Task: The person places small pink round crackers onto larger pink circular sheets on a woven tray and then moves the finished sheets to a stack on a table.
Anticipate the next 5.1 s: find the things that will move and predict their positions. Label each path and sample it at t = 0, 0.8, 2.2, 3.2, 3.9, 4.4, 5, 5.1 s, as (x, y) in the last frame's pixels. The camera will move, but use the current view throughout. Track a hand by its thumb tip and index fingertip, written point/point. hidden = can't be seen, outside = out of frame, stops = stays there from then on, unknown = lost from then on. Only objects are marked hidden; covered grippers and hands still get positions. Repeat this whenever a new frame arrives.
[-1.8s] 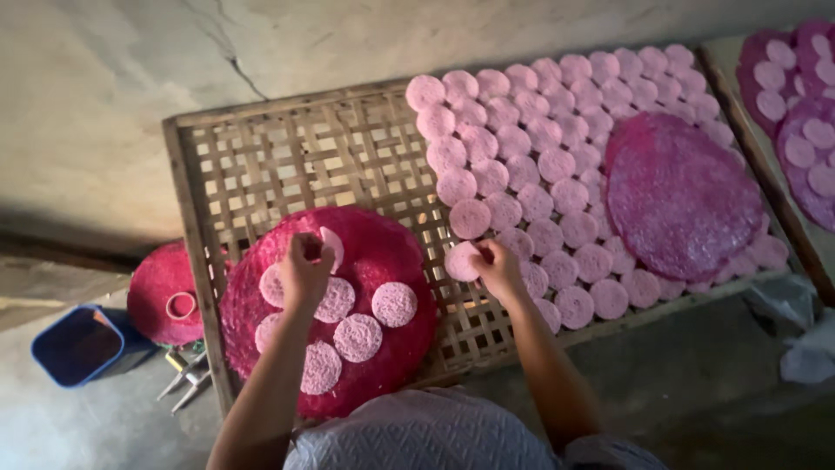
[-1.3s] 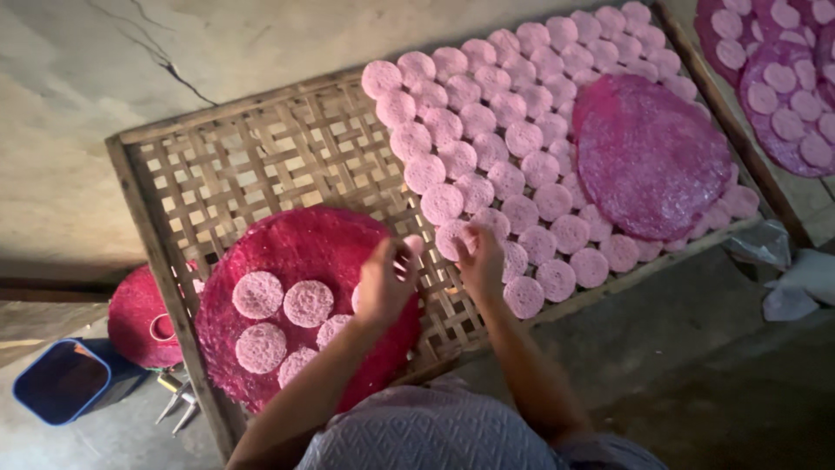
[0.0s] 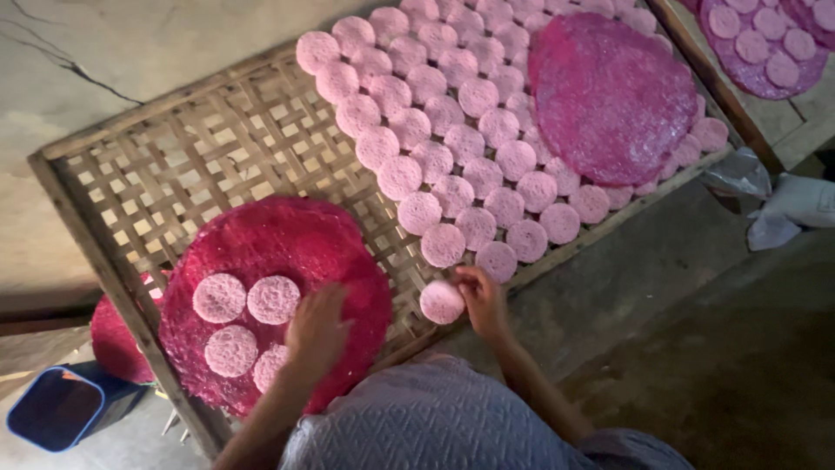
pink round cracker: (441, 302) (459, 281) hidden (468, 268) stops
pink round cracker: hidden (323, 343) (273, 52) (291, 55) stops
pink round cracker: (219, 298) (219, 298) (247, 286) (323, 96) (308, 88) stops
pink round cracker: (273, 299) (273, 299) (273, 299) (273, 299) (314, 275) (331, 129) (323, 120) (323, 120)
crimson circular sheet: (277, 303) (277, 303) (277, 303) (277, 303) (277, 303) (277, 303) (289, 293) (294, 290)
left hand: (351, 323)/(344, 289) (326, 345)/(319, 336) (233, 281)/(221, 285) (288, 133)/(283, 125) (329, 284)/(321, 276) (276, 259)/(268, 257) (280, 321)/(266, 322) (309, 317)/(288, 314)
right hand: (461, 285)/(459, 269) (474, 274)/(478, 252) (289, 58)/(269, 28) (320, 79)/(310, 70) (332, 265)/(325, 273) (340, 117)/(334, 107) (308, 302)/(306, 302) (306, 312)/(300, 321)

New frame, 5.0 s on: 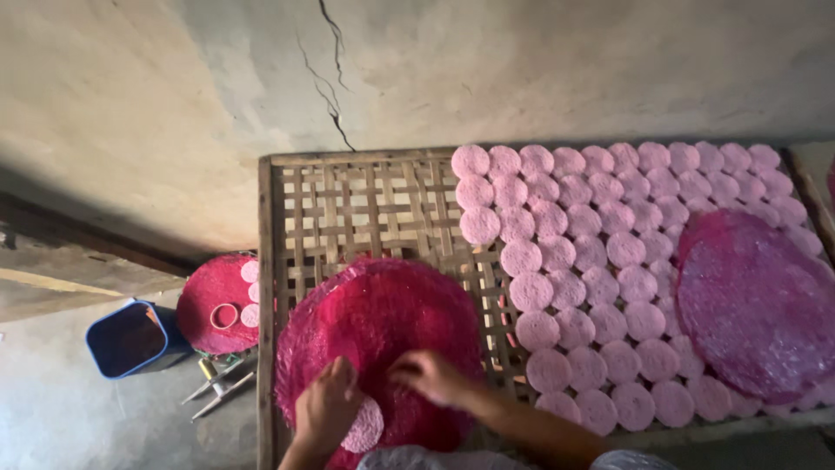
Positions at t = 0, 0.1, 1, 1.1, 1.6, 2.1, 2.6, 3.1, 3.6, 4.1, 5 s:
pink round cracker: (363, 424) (363, 424) (363, 424) (363, 424) (409, 365) (485, 287) (486, 293) stops
pink round cracker: hidden hidden hidden hidden hidden hidden hidden (426, 335) (441, 344) (482, 343) (496, 334)
pink round cracker: hidden hidden hidden hidden hidden hidden hidden (444, 382) (444, 382) (440, 385) (484, 389)
crimson circular sheet: (378, 359) (386, 359) (377, 359) (378, 358) (387, 330) (363, 348) (453, 319) (751, 281) (741, 293) stops
left hand: (362, 382)/(349, 377) (391, 394)/(373, 380) (320, 402)/(289, 384) (317, 407)/(302, 398) (364, 387)/(368, 371) (290, 386)/(278, 369) (458, 401)/(449, 327) (403, 338)/(399, 309) (431, 357)/(432, 349) (437, 387)/(427, 360) (390, 321)/(366, 289)
right hand: (393, 376)/(388, 373) (387, 385)/(376, 389) (495, 252)/(493, 243) (497, 250)/(494, 238) (409, 381)/(403, 365) (494, 289)/(498, 276) (505, 314)/(494, 301) (810, 342)/outside (491, 367)/(476, 368) (492, 341)/(494, 328) (492, 389)/(496, 371)

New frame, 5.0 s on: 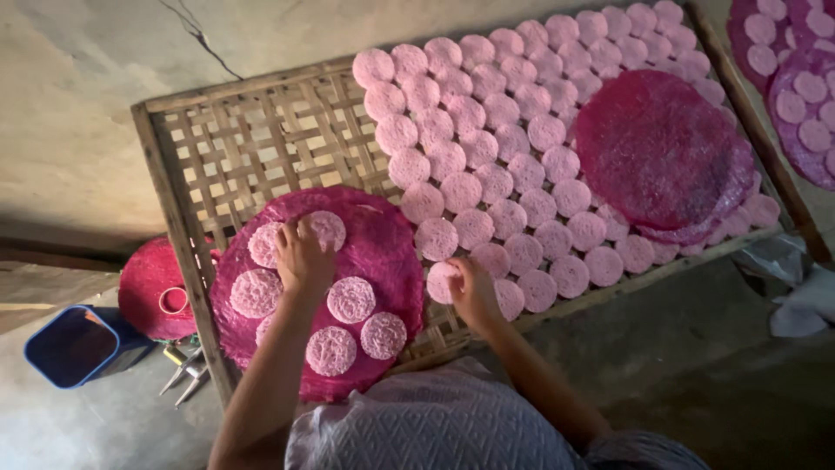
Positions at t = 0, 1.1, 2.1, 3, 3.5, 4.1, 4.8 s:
pink round cracker: (444, 282) (463, 263) stops
pink round cracker: (382, 336) (459, 321) (472, 302) (472, 302) (472, 302) hidden hidden
pink round cracker: (324, 231) (368, 214) (368, 214) (358, 76) (342, 55) stops
pink round cracker: (270, 244) (270, 244) (270, 244) (284, 218) (278, 215) (325, 110) (299, 57)
pink round cracker: (314, 271) (314, 271) (314, 271) (314, 271) (314, 271) (314, 271) (318, 253)
left hand: (336, 242)/(303, 215) (429, 331)/(427, 310) (425, 347)/(412, 323) (271, 202)/(265, 202) (280, 229)/(260, 226) (289, 158)/(274, 151) (315, 269)/(314, 249)
right hand: (451, 280)/(450, 263) (470, 320)/(469, 311) (424, 344)/(416, 342) (366, 63)/(361, 53) (316, 204)/(313, 198) (337, 110)/(334, 105) (312, 155)/(311, 147)

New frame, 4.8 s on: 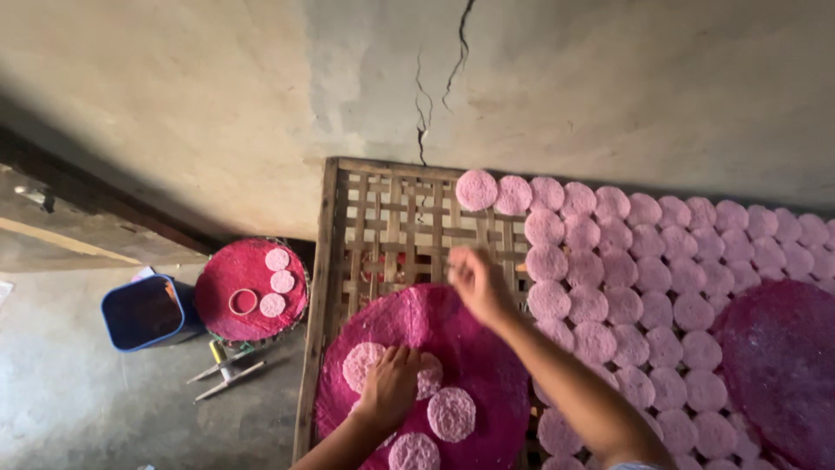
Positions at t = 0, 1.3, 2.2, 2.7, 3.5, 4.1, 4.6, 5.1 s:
pink round cracker: (425, 375) (442, 182) stops
pink round cracker: (365, 367) (365, 367) (389, 347) (390, 329) (414, 310) (406, 203) (412, 185) (414, 178)
pink round cracker: (379, 412) (379, 412) (379, 412) (379, 412) (379, 412) (379, 412) (379, 412) (432, 356)
magenta circular sheet: (423, 385) (423, 385) (436, 378) (435, 375) (435, 387) (441, 378) (433, 372) (434, 359)
left hand: (408, 380)/(414, 359) (426, 183)/(426, 171) (362, 334)/(358, 322) (362, 325)/(358, 326) (354, 362)/(340, 342) (359, 377)/(343, 364) (352, 368)/(352, 353) (375, 359)/(373, 346)
right hand: (449, 269)/(451, 261) (455, 179)/(456, 166) (400, 371)/(397, 353) (397, 341)/(401, 334) (416, 307)/(419, 292) (413, 198)/(410, 186) (414, 207)/(419, 199) (437, 354)/(435, 339)

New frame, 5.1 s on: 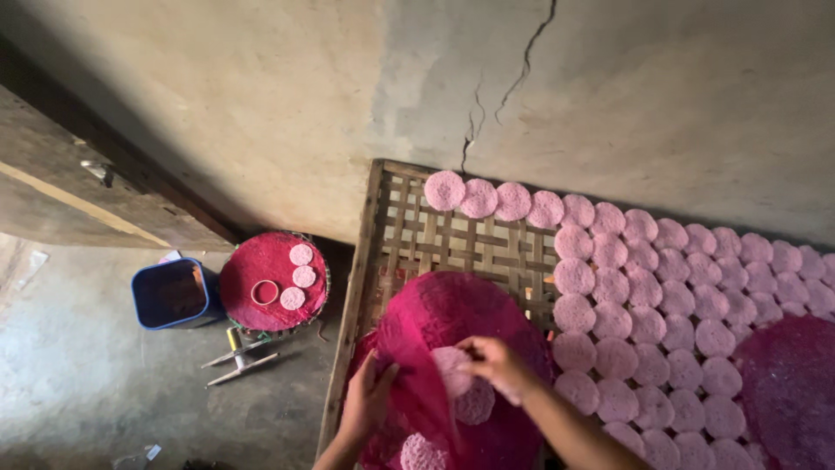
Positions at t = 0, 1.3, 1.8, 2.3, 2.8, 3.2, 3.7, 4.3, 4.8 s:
pink round cracker: (445, 191) (447, 198) (409, 173) stops
pink round cracker: (451, 369) (407, 178) (407, 178) (407, 178) (407, 178) (407, 178) (407, 178) (407, 178) hidden
pink round cracker: (474, 401) (474, 401) (474, 401) (475, 392) (473, 385) (539, 268) (535, 222) (543, 229) (543, 229)
pink round cracker: (434, 435) (434, 435) (434, 435) (434, 435) (434, 435) (434, 435) (434, 435) (497, 348) (500, 223)
magenta circular sheet: (450, 372) (457, 377) (450, 367) (438, 368) (432, 361) (430, 353) (427, 337) (447, 326) (430, 344)
left hand: (394, 368)/(392, 354) (376, 375)/(360, 359) (387, 385)/(359, 361) (381, 404)/(365, 400) (394, 415)/(377, 412) (380, 395)/(375, 384) (387, 381)/(378, 367) (457, 358)/(456, 362) (387, 375)/(382, 367)
right hand: (457, 367)/(454, 352) (449, 206)/(445, 202) (445, 289)/(441, 281) (468, 409)/(464, 390) (467, 392)/(459, 378) (547, 260)/(540, 257) (541, 219)/(548, 206) (491, 353)/(480, 349) (501, 222)/(502, 212)

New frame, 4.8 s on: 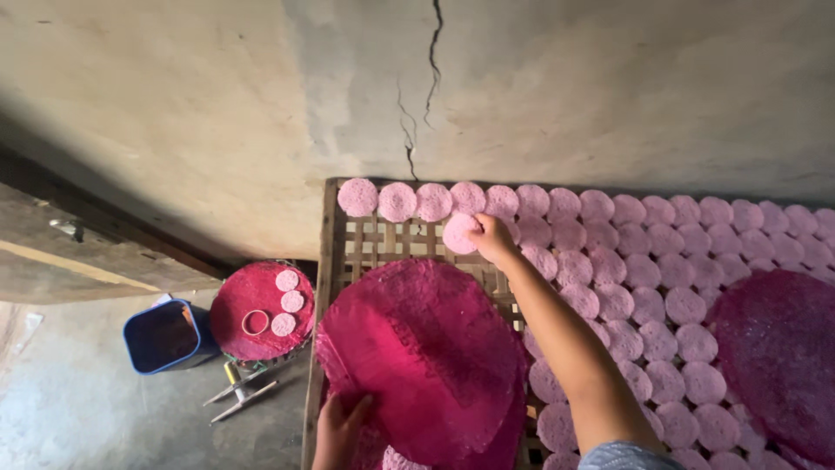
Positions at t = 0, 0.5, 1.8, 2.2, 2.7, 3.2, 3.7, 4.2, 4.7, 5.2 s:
pink round cracker: hidden hidden (443, 327) (456, 322) (447, 267) (438, 220) (438, 231) stops
pink round cracker: hidden hidden (451, 366) (451, 366) (451, 366) (451, 366) (451, 362) (406, 238) stops
pink round cracker: hidden hidden (490, 341) (490, 341) (490, 341) (490, 341) (490, 341) (490, 341) (481, 337) (509, 321)
magenta circular sheet: (417, 363) (416, 362) (805, 359) (794, 352) stops
left hand: (368, 398)/(364, 390) (375, 393)/(371, 380) (428, 338)/(417, 315) (456, 320)/(445, 323) (429, 263)/(436, 259) (424, 229)/(413, 212) (439, 360)/(437, 346) (393, 241)/(387, 236) (438, 362)/(447, 336) (456, 354)/(459, 339)
right hand: (467, 233)/(468, 222) (465, 232)/(473, 203) outside (505, 337)/(497, 328) (460, 264)/(457, 251) (449, 222)/(452, 206) (450, 352)/(452, 350) (417, 229)/(416, 219) (474, 342)/(477, 327) (517, 302)/(514, 305)

